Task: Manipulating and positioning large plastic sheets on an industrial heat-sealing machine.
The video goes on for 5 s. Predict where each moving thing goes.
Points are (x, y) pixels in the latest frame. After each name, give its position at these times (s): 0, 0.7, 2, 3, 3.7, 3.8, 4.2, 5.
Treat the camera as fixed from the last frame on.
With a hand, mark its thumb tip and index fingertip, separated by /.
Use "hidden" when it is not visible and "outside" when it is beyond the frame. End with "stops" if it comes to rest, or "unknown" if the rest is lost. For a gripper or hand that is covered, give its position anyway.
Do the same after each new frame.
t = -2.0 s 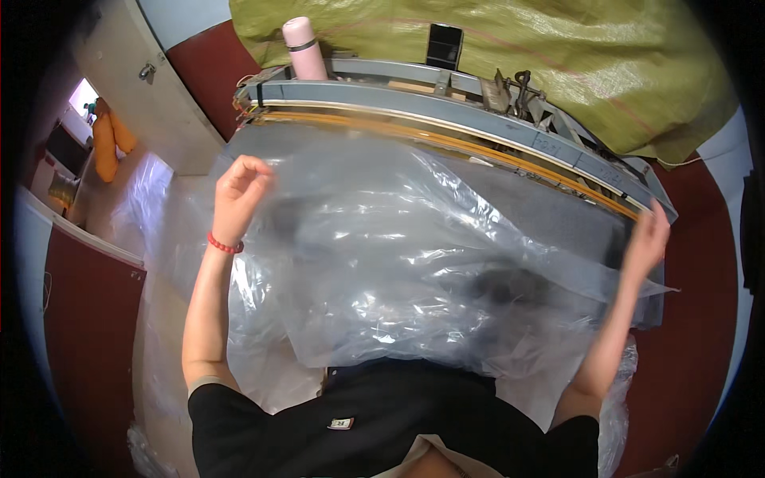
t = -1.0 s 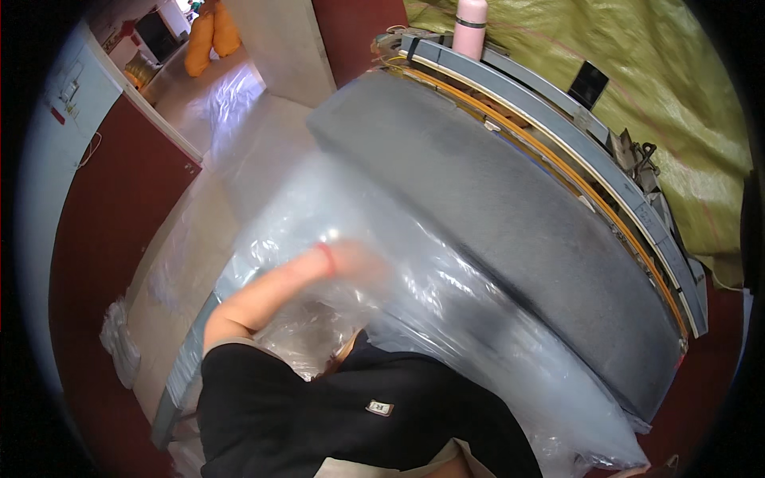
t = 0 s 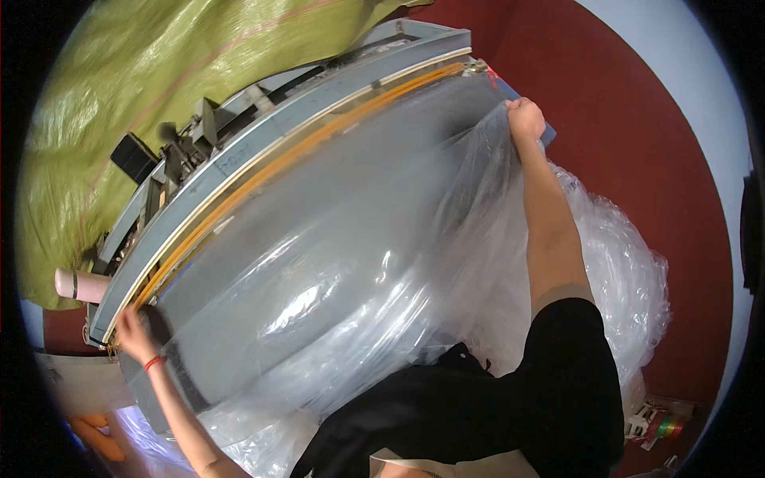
large clear plastic sheet: (359, 299) (390, 289) (301, 341) (305, 284) (277, 331) (252, 365) (256, 407) (332, 377)
left hand: (131, 311)/(130, 312) (412, 314)/(424, 297) (166, 341)/(160, 338) (124, 325)/(129, 331) (133, 359)/(134, 358) (138, 374)/(139, 373) (162, 433)/(158, 428) (183, 435)/(182, 432)
right hand: (511, 103)/(518, 106) (511, 104)/(518, 107) (559, 98)/(554, 97) (464, 67)/(467, 72) (540, 84)/(541, 81) (534, 76)/(542, 67) (165, 349)/(149, 339) (601, 128)/(604, 133)

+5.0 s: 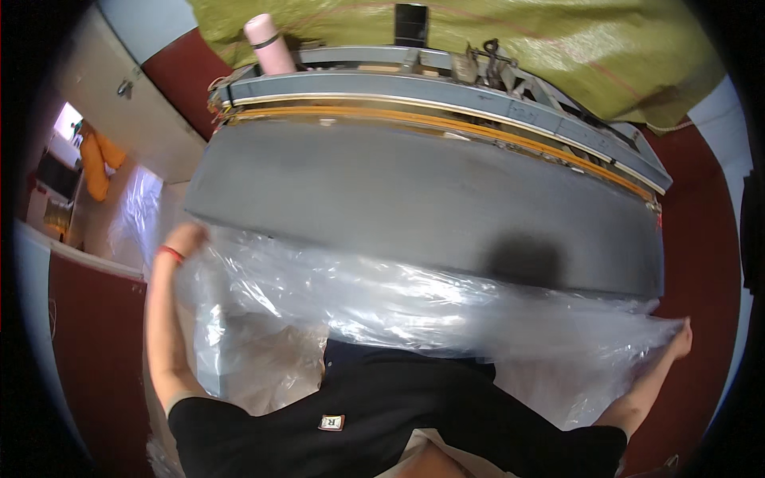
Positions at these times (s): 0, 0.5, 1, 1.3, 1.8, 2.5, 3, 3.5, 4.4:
large clear plastic sheet: (418, 311) (435, 272) (463, 283) (507, 280) (502, 273) (437, 282) (427, 275) (426, 273) (451, 282)
left hand: (199, 238)/(201, 236) (220, 153)/(215, 151) (425, 146)/(425, 144) (601, 312)/(606, 288) (424, 213)/(425, 200) (267, 186)/(260, 180) (308, 205)/(299, 199) (308, 190)/(298, 169) (325, 170)/(321, 166)
right hand: (686, 313)/(684, 318) (659, 266)/(661, 271) (660, 264)/(660, 267) (659, 259)/(657, 262) (660, 260)/(660, 263) (659, 255)/(662, 260) (660, 256)/(662, 262) (659, 255)/(661, 261) (689, 282)/(687, 282)

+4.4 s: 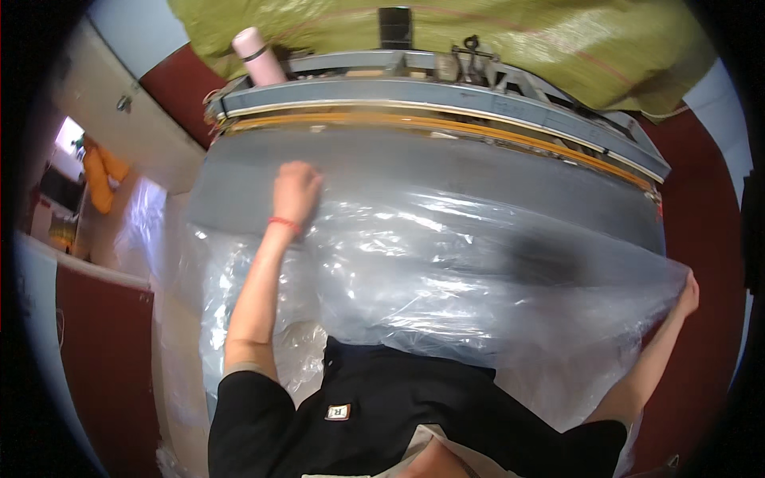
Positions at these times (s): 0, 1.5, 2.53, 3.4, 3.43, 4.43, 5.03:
large clear plastic sheet: (442, 281) (452, 247) (381, 299) (467, 272) (475, 273) (475, 290) (412, 283)
left hand: (313, 176)/(309, 173) (283, 145)/(286, 153) (364, 194)/(362, 168) (301, 138)/(299, 138) (328, 134)/(330, 135) (409, 324)/(429, 318) (350, 358)/(355, 307)
right hand: (691, 270)/(689, 270) (674, 246)/(672, 247) (373, 186)/(367, 183) (654, 229)/(653, 230) (652, 224)/(651, 226) (654, 230)/(653, 227) (658, 231)/(656, 236)

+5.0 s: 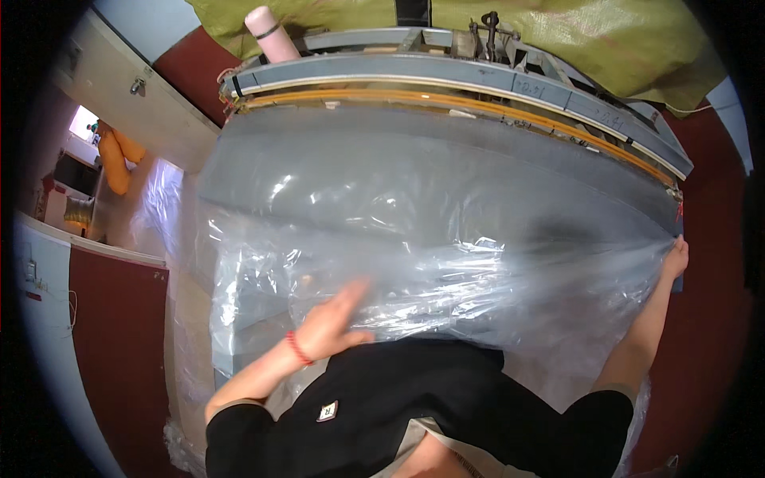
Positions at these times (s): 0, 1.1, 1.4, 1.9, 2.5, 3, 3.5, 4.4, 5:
large clear plastic sheet: (430, 263) (394, 240) (418, 239) (420, 243) (455, 240) (482, 207) (476, 204) (436, 243) (419, 256)
left hand: (359, 335)/(368, 284) (142, 163)/(138, 154) (289, 206)/(285, 172) (317, 167)/(315, 159) (293, 122)/(292, 122) (280, 95)/(279, 104) (277, 96)/(280, 96) (281, 186)/(274, 167) (283, 192)/(277, 185)
right hand: (680, 236)/(678, 240) (681, 236)/(680, 240) (680, 238)/(678, 243) (688, 246)/(683, 247) (703, 246)/(697, 244) (661, 174)/(658, 180) (668, 187)/(668, 189) (619, 197)/(621, 202) (653, 231)/(655, 240)

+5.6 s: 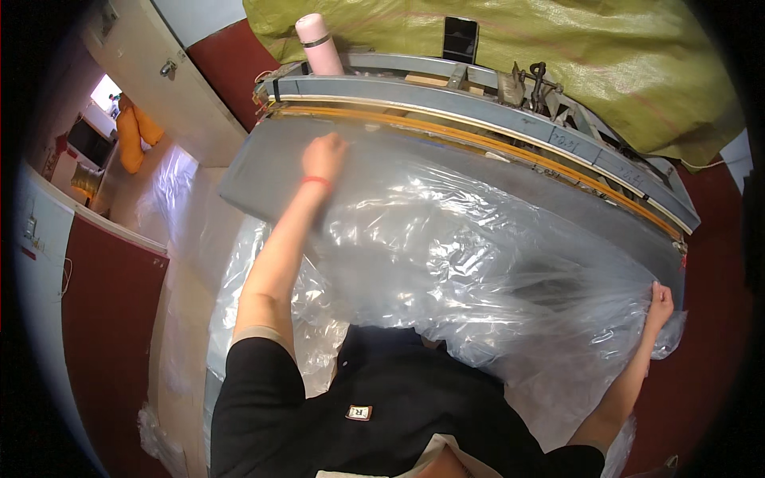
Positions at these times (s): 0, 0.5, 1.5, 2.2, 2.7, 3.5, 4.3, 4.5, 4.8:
large clear plastic sheet: (460, 263) (478, 254) (474, 253) (463, 295) (468, 282) (434, 244) (413, 227) (422, 234) (419, 237)
left hand: (344, 144)/(337, 143) (331, 119)/(335, 125) (330, 141)/(321, 140) (447, 226)/(458, 216) (391, 260)/(391, 253) (278, 155)/(260, 138) (273, 127)/(262, 115) (272, 146)/(253, 137) (264, 139)/(255, 130)
right hand: (658, 283)/(657, 293) (669, 256)/(665, 257) (661, 230)/(658, 234) (566, 284)/(572, 272) (548, 150)/(540, 151) (679, 287)/(679, 293) (673, 269)/(675, 273) (677, 273)/(679, 276) (678, 269)/(684, 272)

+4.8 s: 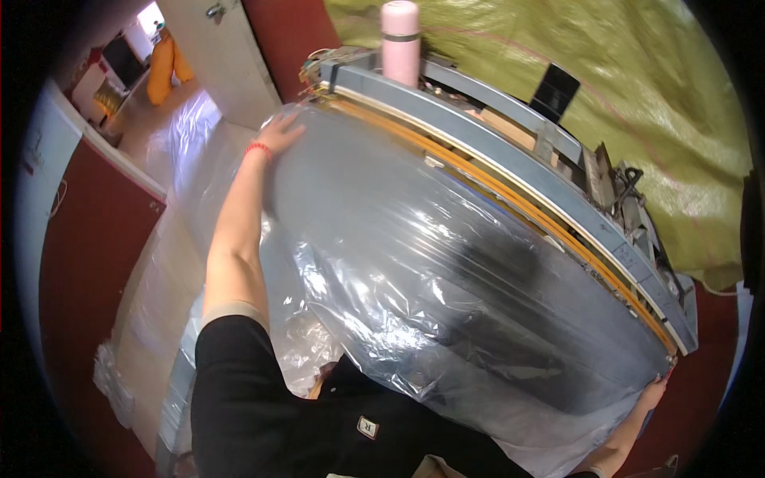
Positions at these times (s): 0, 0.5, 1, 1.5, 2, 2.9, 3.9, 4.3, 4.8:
large clear plastic sheet: (442, 293) (420, 281) (312, 333) stops
clear plastic sheet: (179, 263) (179, 263) (163, 338) (208, 317) (175, 351) (196, 336) (238, 323) (261, 308) (227, 311)
left hand: (296, 125)/(287, 110) (253, 236)/(253, 232) (172, 247)/(174, 246) (243, 249)/(243, 250) (202, 274)/(204, 274) (208, 268)/(210, 267) (223, 333)/(226, 336) (216, 286)/(213, 270) (158, 182)/(159, 181)
right hand: (661, 372)/(664, 375) (674, 350)/(680, 351) (659, 280)/(664, 272) (617, 292)/(620, 289) (587, 279)/(591, 278) (248, 307)/(252, 293) (357, 143)/(353, 155) (262, 270)/(270, 268) (282, 333)/(293, 318)

